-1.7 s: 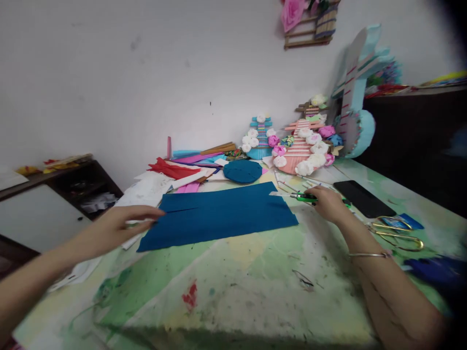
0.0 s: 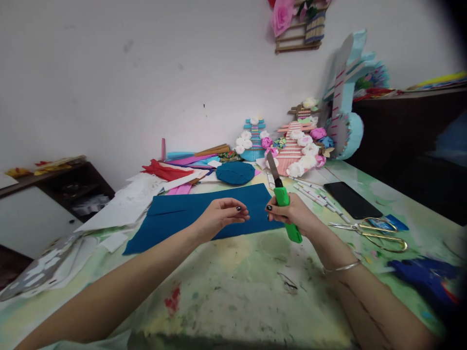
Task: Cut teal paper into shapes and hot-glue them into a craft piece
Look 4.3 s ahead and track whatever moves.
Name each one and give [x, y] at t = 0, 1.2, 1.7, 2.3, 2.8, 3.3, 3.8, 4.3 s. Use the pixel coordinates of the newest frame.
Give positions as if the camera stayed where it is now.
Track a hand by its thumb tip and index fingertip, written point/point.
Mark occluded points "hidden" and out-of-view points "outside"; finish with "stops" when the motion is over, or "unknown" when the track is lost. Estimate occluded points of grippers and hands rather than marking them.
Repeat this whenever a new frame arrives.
green utility knife: [282, 198] [273, 207] [292, 194] [295, 192] [299, 202] [298, 204] [301, 213] [305, 216]
large teal paper sheet: [197, 215] [200, 216] [211, 216] [211, 216] [199, 216] stops
left hand: [246, 209]/[245, 209] [251, 234]/[251, 233] unknown
right hand: [266, 208]/[269, 211] [259, 220]/[257, 220] [273, 198]/[278, 201] [290, 199]/[296, 198] [305, 207]/[301, 203] [304, 209]/[295, 202] [311, 217]/[297, 214] [317, 221]/[302, 218]

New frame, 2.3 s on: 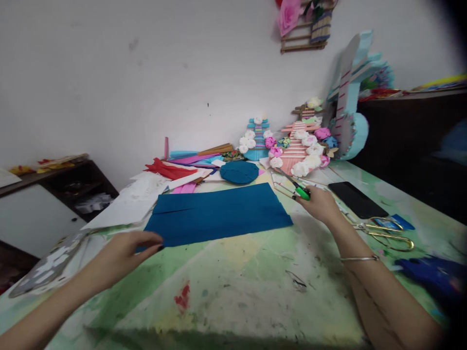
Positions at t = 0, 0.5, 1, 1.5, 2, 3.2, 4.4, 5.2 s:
green utility knife: [301, 192] [305, 201] [303, 203] [306, 212] [311, 215] [312, 220] [311, 219] [317, 221]
large teal paper sheet: [217, 214] [206, 214] stops
left hand: [161, 248]/[165, 246] [264, 212]/[260, 206] [264, 205]/[262, 203] [261, 205]/[259, 205] [270, 206]/[277, 204] [278, 222]/[292, 219] [285, 241]/[294, 217] [285, 240]/[294, 217]
right hand: [296, 198]/[301, 197] [310, 206]/[306, 202] [309, 208]/[300, 201] [317, 216]/[302, 213] [323, 220]/[307, 217] [326, 223]/[308, 220] [324, 221]/[305, 220] [331, 222]/[316, 221]

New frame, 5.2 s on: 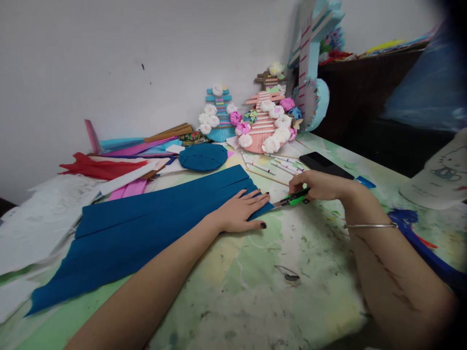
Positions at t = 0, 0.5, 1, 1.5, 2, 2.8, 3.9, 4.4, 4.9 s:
green utility knife: [297, 198] [296, 199] [290, 202] [289, 200] [287, 203] [291, 200] [293, 202] [284, 204] [282, 205]
left hand: [268, 228]/[273, 199] [261, 206]/[270, 194] [251, 203]/[266, 201] [248, 200]/[264, 195] [251, 201]/[264, 201] stops
right hand: [310, 196]/[296, 199] [310, 199]/[296, 198] [304, 203]/[288, 201] [301, 202]/[285, 200] [301, 204]/[285, 202] [304, 202]/[289, 200] [307, 205]/[292, 202] [297, 205]/[281, 203] [297, 206]/[281, 204]

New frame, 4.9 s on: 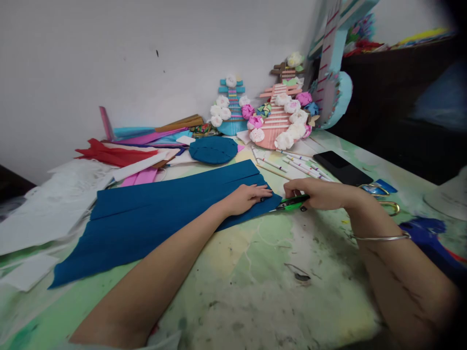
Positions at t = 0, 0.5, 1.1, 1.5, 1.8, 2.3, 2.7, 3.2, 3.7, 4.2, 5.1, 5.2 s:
green utility knife: [294, 203] [299, 202] [286, 205] [291, 207] [297, 205] [286, 206] [285, 209] [287, 209] [284, 211] [288, 207] stops
left hand: [261, 199]/[275, 197] [261, 197]/[276, 197] [258, 196]/[274, 196] [258, 196]/[275, 197] [258, 196]/[274, 197] [257, 196]/[274, 197] [258, 196]/[275, 197] [257, 196]/[275, 197] [256, 197]/[275, 197] [244, 186]/[248, 184] [229, 175]/[222, 167] [226, 175]/[218, 167]
right hand: [310, 205]/[293, 202] [314, 205]/[298, 201] [299, 208]/[285, 204] [306, 209]/[288, 205] [311, 208]/[295, 204] [298, 210]/[283, 205] [300, 214]/[284, 207] [301, 213]/[287, 207] [298, 213]/[282, 208] [302, 210]/[287, 205] stops

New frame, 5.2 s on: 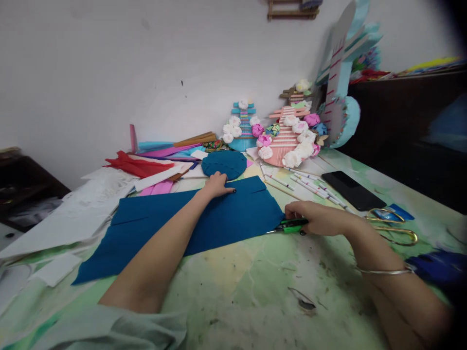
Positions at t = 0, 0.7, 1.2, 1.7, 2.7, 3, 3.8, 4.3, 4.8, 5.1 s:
green utility knife: [293, 226] [293, 206] [288, 201] [281, 204] [282, 204] [280, 205] [283, 205] [280, 206] [284, 207] [277, 209]
large teal paper sheet: [186, 222] [203, 207] [199, 208] [192, 214] stops
left hand: [234, 190]/[227, 182] [228, 175]/[223, 174] [236, 181]/[237, 176] [249, 203]/[258, 199] [241, 196]/[244, 189] [240, 197]/[245, 190] [242, 197]/[246, 189] [247, 205]/[262, 204] stops
right hand: [310, 229]/[291, 225] [308, 210]/[289, 203] [298, 203]/[280, 198] [289, 201]/[273, 200] [287, 202]/[272, 201] [286, 201]/[271, 201] [291, 203]/[274, 201] [287, 205]/[269, 203] [295, 205]/[276, 204] [286, 207]/[268, 205]

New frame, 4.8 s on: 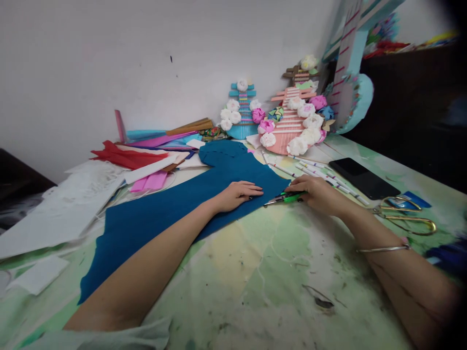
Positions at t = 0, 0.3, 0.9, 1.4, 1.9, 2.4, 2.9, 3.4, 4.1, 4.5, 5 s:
green utility knife: [292, 197] [284, 200] [287, 198] [283, 198] [286, 201] [277, 203] [281, 201] [276, 206] [274, 207] [266, 211] [263, 213]
right hand: [304, 195]/[282, 194] [295, 197]/[274, 195] [300, 197]/[278, 194] [291, 197]/[273, 194] [297, 198]/[275, 196] [286, 200]/[266, 200] [292, 199]/[272, 197] [287, 202]/[267, 202] [284, 203]/[264, 204] [279, 208]/[258, 208] [275, 210]/[254, 209]

